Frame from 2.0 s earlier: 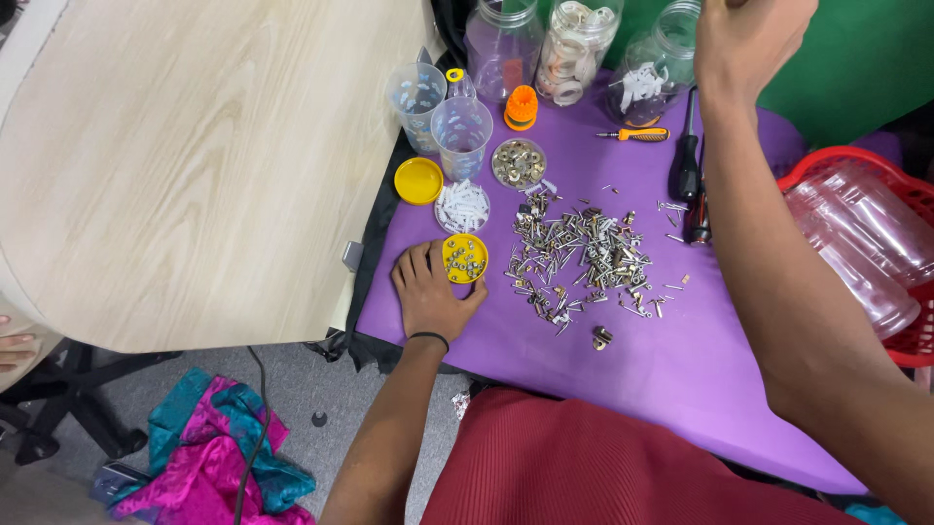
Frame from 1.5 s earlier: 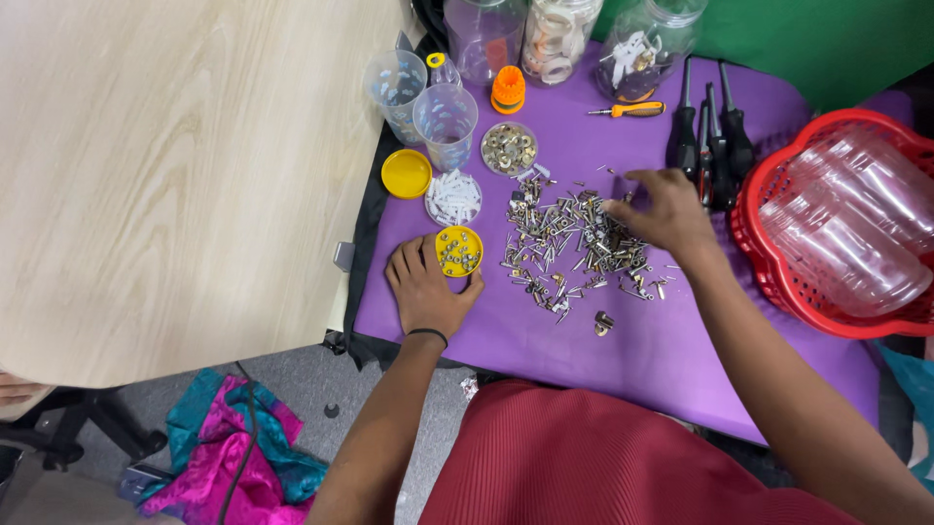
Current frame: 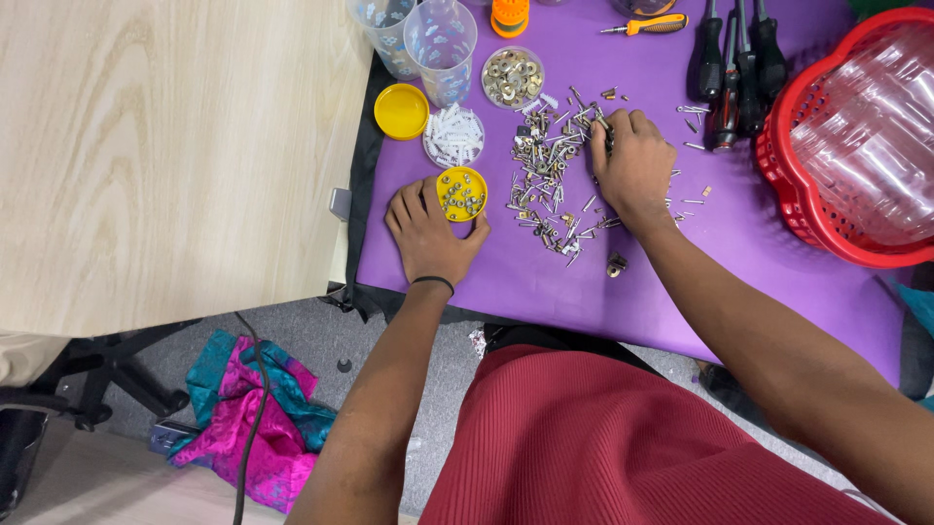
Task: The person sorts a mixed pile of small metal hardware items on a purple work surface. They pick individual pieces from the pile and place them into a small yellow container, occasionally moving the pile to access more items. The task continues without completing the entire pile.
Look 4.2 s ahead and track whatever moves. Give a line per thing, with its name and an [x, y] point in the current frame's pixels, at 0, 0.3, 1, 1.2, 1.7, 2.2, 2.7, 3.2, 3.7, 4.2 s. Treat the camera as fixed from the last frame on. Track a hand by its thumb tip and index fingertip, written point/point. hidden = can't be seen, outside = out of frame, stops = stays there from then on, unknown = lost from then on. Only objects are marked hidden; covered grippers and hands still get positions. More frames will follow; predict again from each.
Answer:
right hand: [596, 125]/[611, 130] [596, 125]/[610, 130] [596, 125]/[611, 130] [597, 125]/[611, 129] [597, 125]/[612, 131] [595, 125]/[611, 127] [608, 127]/[612, 122] [601, 153]/[603, 139] [591, 161]/[598, 146] [622, 125]/[626, 126]

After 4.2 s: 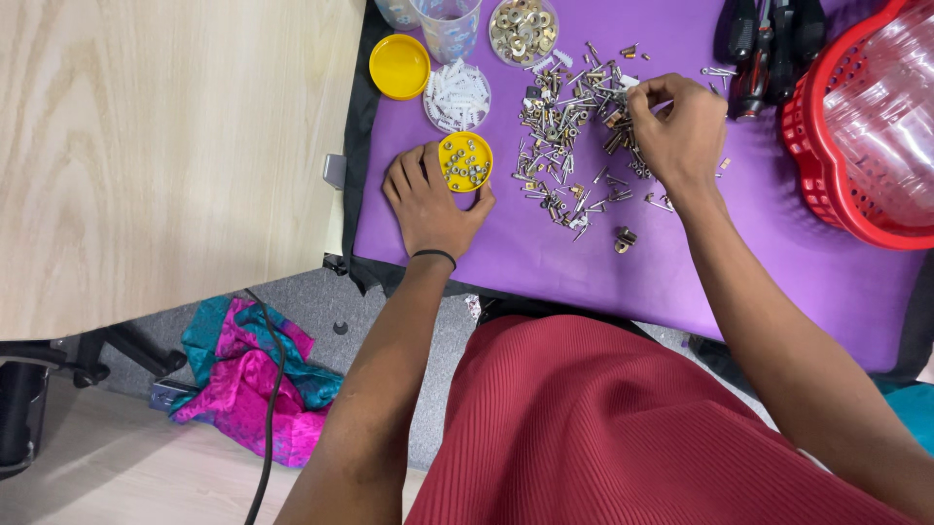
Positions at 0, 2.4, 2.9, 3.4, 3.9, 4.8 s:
right hand: [637, 92]/[642, 93] outside unknown

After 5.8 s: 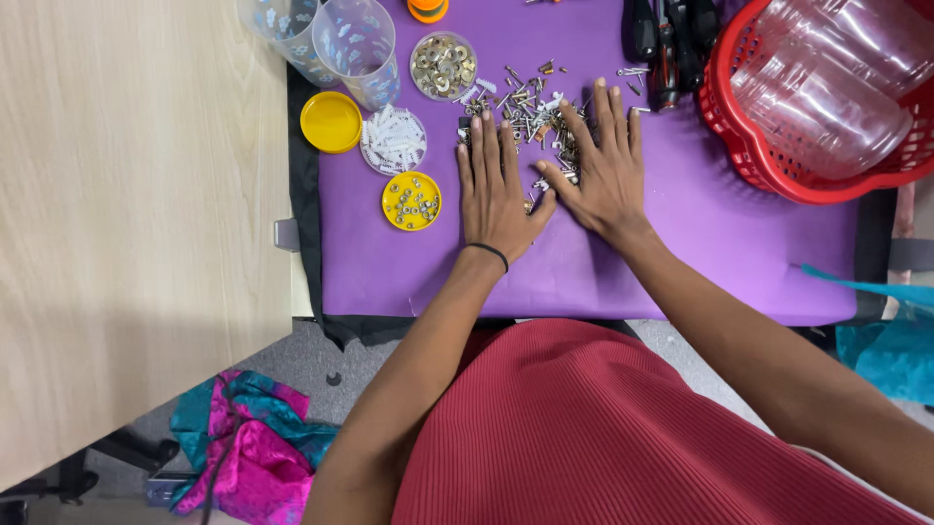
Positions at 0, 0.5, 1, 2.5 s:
pile of small metal screws and hardware: [543, 143] [526, 126] [521, 144] [510, 136]
left hand: [550, 191]/[499, 122] [554, 179]/[517, 96] [553, 209]/[512, 125] [493, 200]/[459, 142]
right hand: [537, 164]/[563, 98] [519, 147]/[513, 82] [529, 190]/[523, 120] [530, 148]/[539, 110]

